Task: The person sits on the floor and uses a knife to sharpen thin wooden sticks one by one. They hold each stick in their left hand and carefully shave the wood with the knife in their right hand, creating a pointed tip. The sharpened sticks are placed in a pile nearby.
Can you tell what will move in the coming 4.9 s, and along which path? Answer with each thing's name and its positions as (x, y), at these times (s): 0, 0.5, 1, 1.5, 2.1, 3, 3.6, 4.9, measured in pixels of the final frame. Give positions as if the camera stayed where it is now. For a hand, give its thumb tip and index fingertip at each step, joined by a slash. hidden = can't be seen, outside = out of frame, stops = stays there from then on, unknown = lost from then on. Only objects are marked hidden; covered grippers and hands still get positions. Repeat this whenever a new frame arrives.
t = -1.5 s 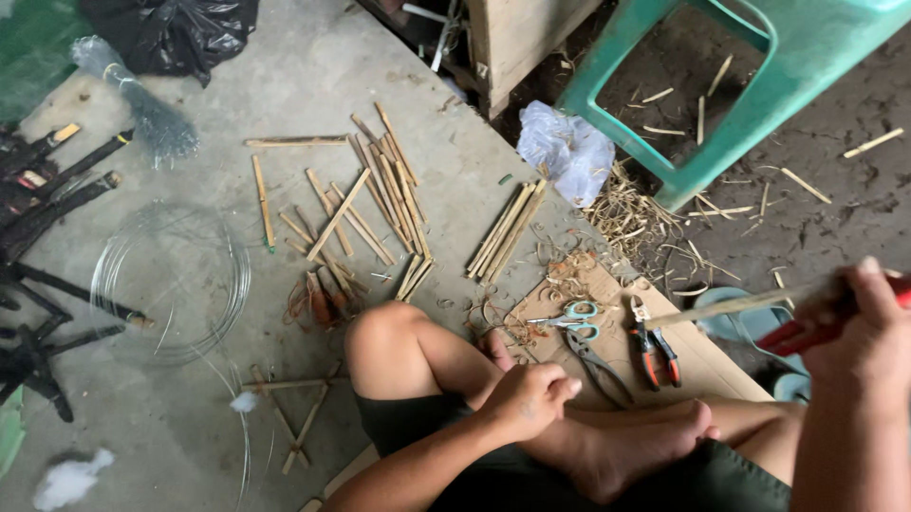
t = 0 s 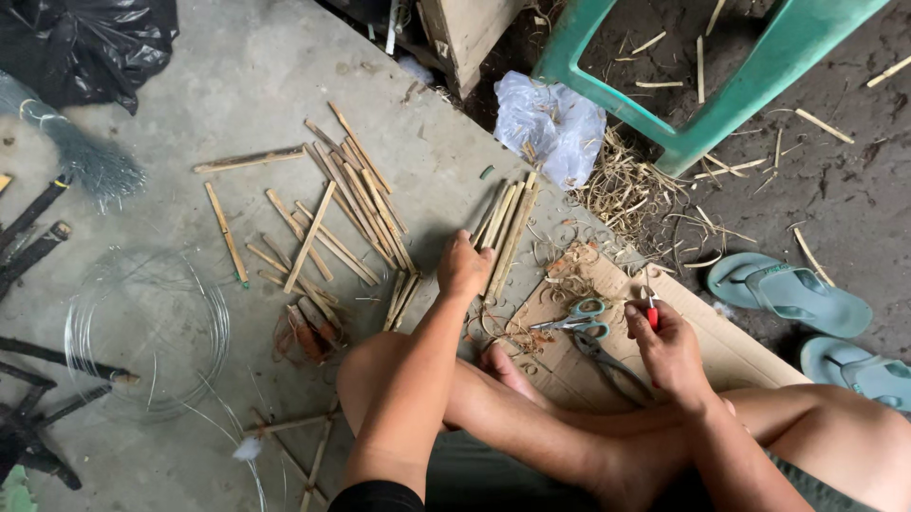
red-handled knife: (651, 309) (649, 308) (649, 308) (661, 309) (668, 307) (679, 303) stops
pale bamboo stick: (485, 223) (488, 222) (484, 221) (465, 218) stops
small bunch of bamboo sticks: (401, 300) (401, 300) (401, 300) (401, 300) (401, 300) (353, 299) (344, 307) (336, 280)
left hand: (489, 247)/(465, 232) (494, 246)/(468, 231) (488, 247)/(449, 211) (484, 222)/(476, 225) (400, 287)/(377, 273) (378, 302)/(383, 295) (374, 305)/(375, 286) (364, 274)/(364, 254)
right hand: (630, 311)/(628, 309) (627, 311)/(627, 310) (627, 313)/(627, 311) (640, 308)/(640, 319) (646, 310)/(646, 309) (657, 309)/(662, 311) stops

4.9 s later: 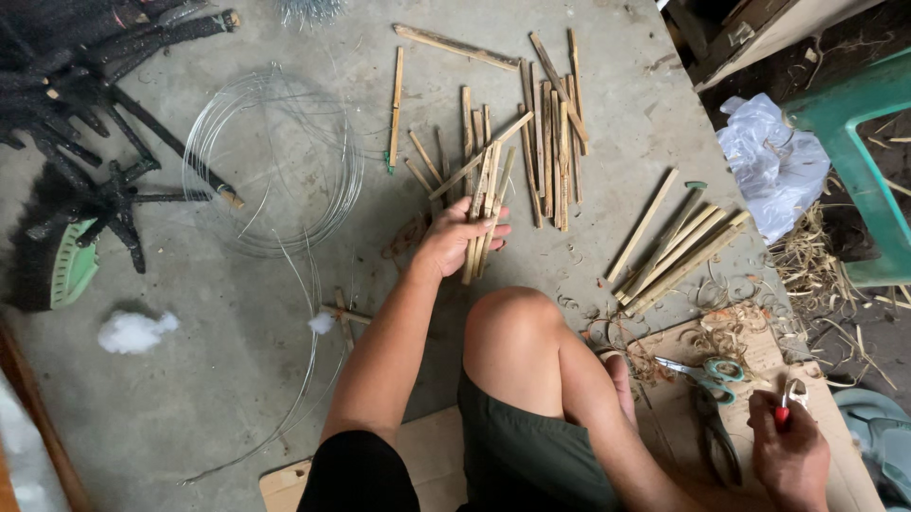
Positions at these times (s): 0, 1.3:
left hand: (490, 221)/(496, 201) (474, 186)/(478, 189)

